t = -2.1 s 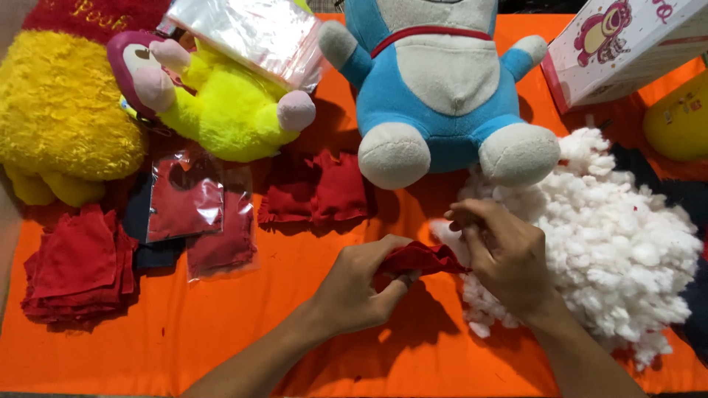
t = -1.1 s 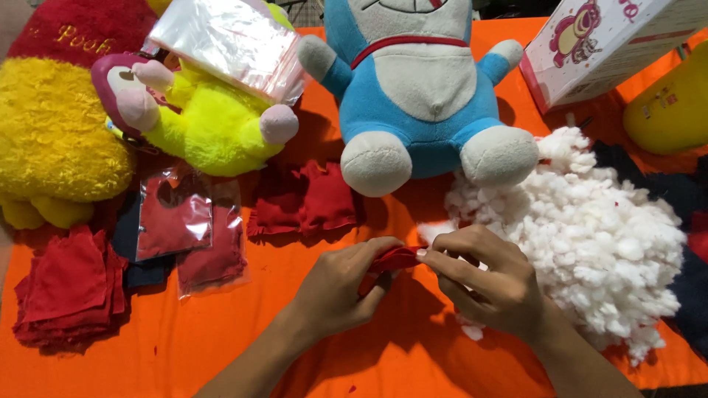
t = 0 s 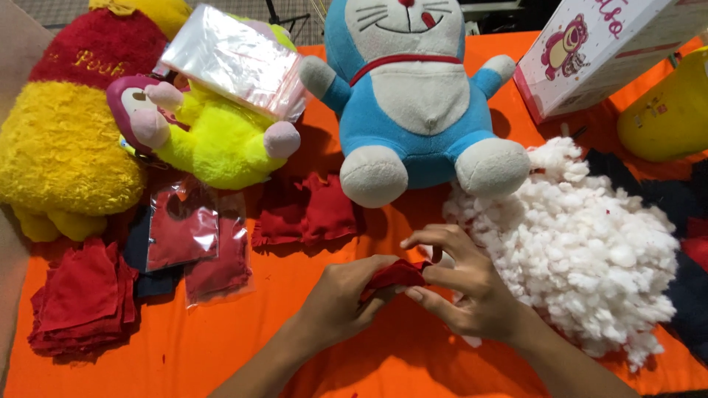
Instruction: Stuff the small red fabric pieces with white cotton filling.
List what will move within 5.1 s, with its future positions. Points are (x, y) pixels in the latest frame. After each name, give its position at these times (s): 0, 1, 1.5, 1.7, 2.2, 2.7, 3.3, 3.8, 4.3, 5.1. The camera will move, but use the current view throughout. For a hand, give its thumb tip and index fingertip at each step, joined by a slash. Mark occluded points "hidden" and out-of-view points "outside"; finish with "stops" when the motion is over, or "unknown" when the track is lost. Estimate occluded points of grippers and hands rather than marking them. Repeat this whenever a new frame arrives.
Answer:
small red fabric pouch: (395, 276) (403, 273) (405, 276) (405, 277) (406, 279) (405, 280) (407, 284) (406, 281) (409, 285) (406, 277)
left hand: (401, 286)/(406, 270) (397, 289)/(408, 256) (386, 292)/(407, 273) (399, 290)/(406, 271) (400, 296)/(405, 287) (397, 295)/(402, 286) (400, 300)/(408, 286) (397, 298)/(406, 283) (403, 301)/(410, 286) (403, 294)/(411, 274)
right hand: (408, 291)/(407, 280) (411, 286)/(415, 271) (451, 260)/(453, 248) (445, 279)/(417, 238) (440, 261)/(423, 237) (458, 266)/(433, 252) (438, 257)/(450, 233) (429, 249)/(430, 231) (422, 251)/(425, 234) (437, 244)/(434, 221)

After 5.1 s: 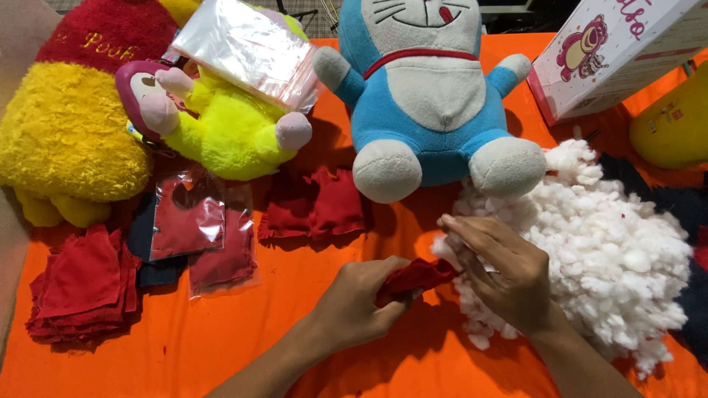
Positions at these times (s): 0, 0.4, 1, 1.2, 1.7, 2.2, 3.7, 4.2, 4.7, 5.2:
small red fabric pouch: (416, 277) (409, 265) (409, 267) (409, 268) (409, 266) (405, 265) (412, 273) (409, 274) (414, 285) (411, 281)
small white cotton tuft: hidden (467, 235) (482, 227) (478, 226) (442, 232) (437, 252) hidden hidden hidden hidden
left hand: (413, 295)/(421, 275) (413, 281)/(415, 257) (409, 285)/(414, 261) (401, 287)/(415, 265) (405, 284)/(415, 260) (400, 283)/(413, 256) (403, 289)/(415, 259) (398, 284)/(417, 261) (406, 297)/(421, 278) (415, 292)/(423, 272)
right hand: (450, 246)/(448, 222) (459, 236)/(460, 225) (479, 227)/(468, 217) (473, 228)/(460, 220) (446, 249)/(441, 233) (437, 263)/(439, 246) (424, 286)/(434, 280) (429, 288)/(424, 265) (425, 299)/(420, 294) (423, 304)/(412, 286)

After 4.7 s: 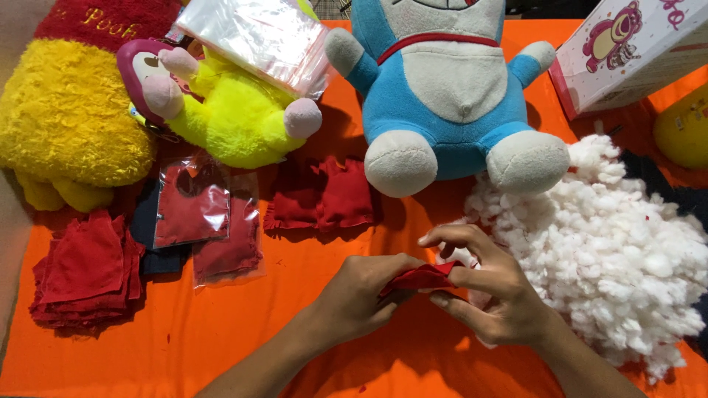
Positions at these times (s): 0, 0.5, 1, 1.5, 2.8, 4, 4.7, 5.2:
small red fabric pouch: (421, 279) (418, 275) (426, 264) (423, 251) (422, 266) (428, 277) stops
left hand: (412, 291)/(429, 272) (421, 286)/(431, 266) (426, 279)/(431, 243) (423, 274)/(422, 266) (423, 278)/(428, 262) (432, 287)/(433, 279) (432, 289)/(436, 284) (429, 290)/(430, 289)
right hand: (433, 294)/(428, 288) (431, 299)/(420, 280) (439, 280)/(435, 254) (435, 285)/(437, 252) (445, 277)/(429, 224) (446, 258)/(445, 235) (452, 255)/(452, 229) (461, 252)/(454, 230)

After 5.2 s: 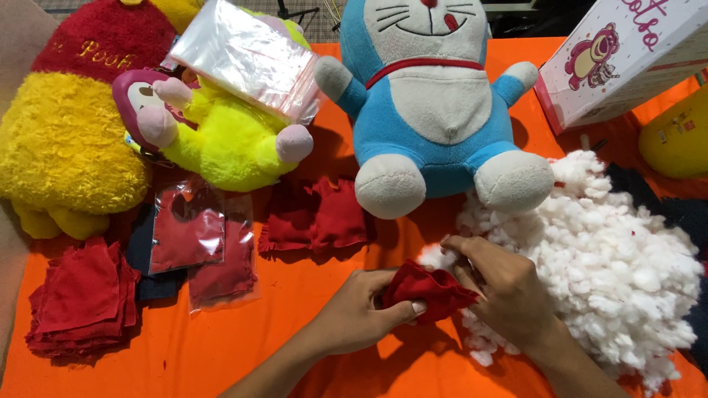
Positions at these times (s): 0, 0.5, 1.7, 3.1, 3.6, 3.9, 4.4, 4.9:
small red fabric pouch: (427, 291) (425, 289) (415, 285) (412, 283) (422, 290) (423, 287) (425, 291) (424, 296)
small white cotton tuft: hidden (469, 249) (449, 280) hidden hidden hidden hidden hidden
left hand: (423, 304)/(425, 303) (421, 302)/(421, 299) (402, 304)/(422, 269) (421, 301)/(422, 269) (426, 302)/(429, 276) (418, 302)/(425, 268) (420, 304)/(428, 276) (419, 305)/(428, 280)
right hand: (454, 265)/(446, 243) (472, 256)/(478, 231) (446, 291)/(447, 273) (432, 311)/(422, 280) (436, 321)/(424, 294) (440, 302)/(439, 288) (433, 306)/(420, 289) (450, 304)/(426, 295)

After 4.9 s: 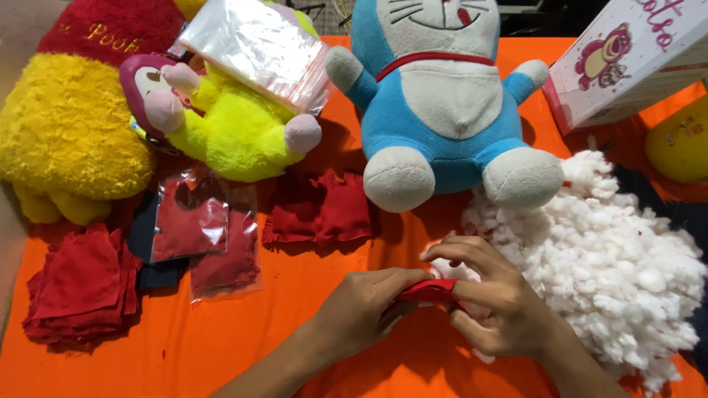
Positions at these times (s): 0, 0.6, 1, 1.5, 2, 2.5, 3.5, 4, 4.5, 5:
small red fabric pouch: (427, 292) (426, 282) (425, 278) (421, 275) (423, 277) (427, 286) (424, 277) (430, 300) (433, 303) (428, 299)
left hand: (421, 301)/(431, 277) (420, 299)/(431, 264) (408, 292)/(425, 267) (426, 294)/(430, 264) (417, 291)/(432, 266) (423, 298)/(430, 282) (418, 289)/(425, 270) (422, 306)/(429, 290) (427, 309)/(434, 293) (423, 305)/(428, 289)
right hand: (452, 301)/(429, 291) (441, 281)/(437, 279) (441, 276)/(443, 273) (436, 290)/(434, 268) (442, 290)/(438, 280) (435, 306)/(416, 292) (483, 266)/(468, 258) (437, 278)/(431, 258) (431, 296)/(425, 258) (446, 273)/(434, 254)

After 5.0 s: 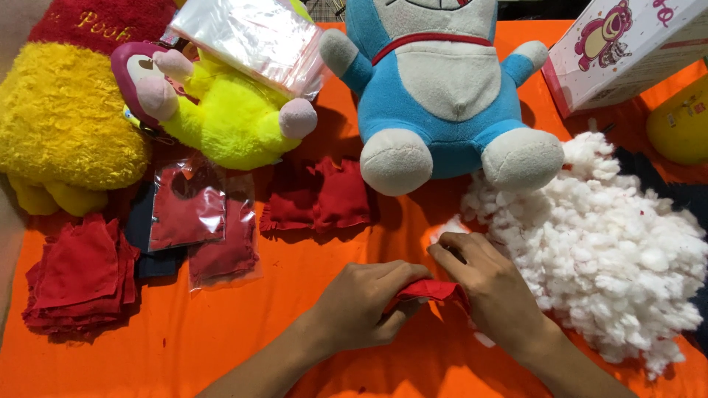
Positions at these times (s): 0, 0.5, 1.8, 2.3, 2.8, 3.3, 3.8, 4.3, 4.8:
small red fabric pouch: (427, 292) (424, 288) (414, 255) (416, 262) (412, 266) (413, 269) (415, 272) (404, 273) (398, 265)
small white cotton tuft: hidden hidden (468, 234) (455, 249) (445, 260) hidden hidden hidden hidden
left hand: (422, 298)/(427, 282) (416, 296)/(426, 277) (426, 274)/(418, 250) (421, 278)/(421, 246) (410, 275)/(417, 256) (414, 283)/(420, 256) (415, 286)/(427, 265) (393, 289)/(393, 287) (416, 273)/(402, 258)
right hand: (446, 266)/(433, 247) (441, 253)/(445, 251) (478, 239)/(470, 222) (463, 258)/(457, 236) (452, 269)/(451, 260) (443, 271)/(442, 262) (438, 283)/(435, 262) (504, 241)/(492, 220) (445, 246)/(433, 216)

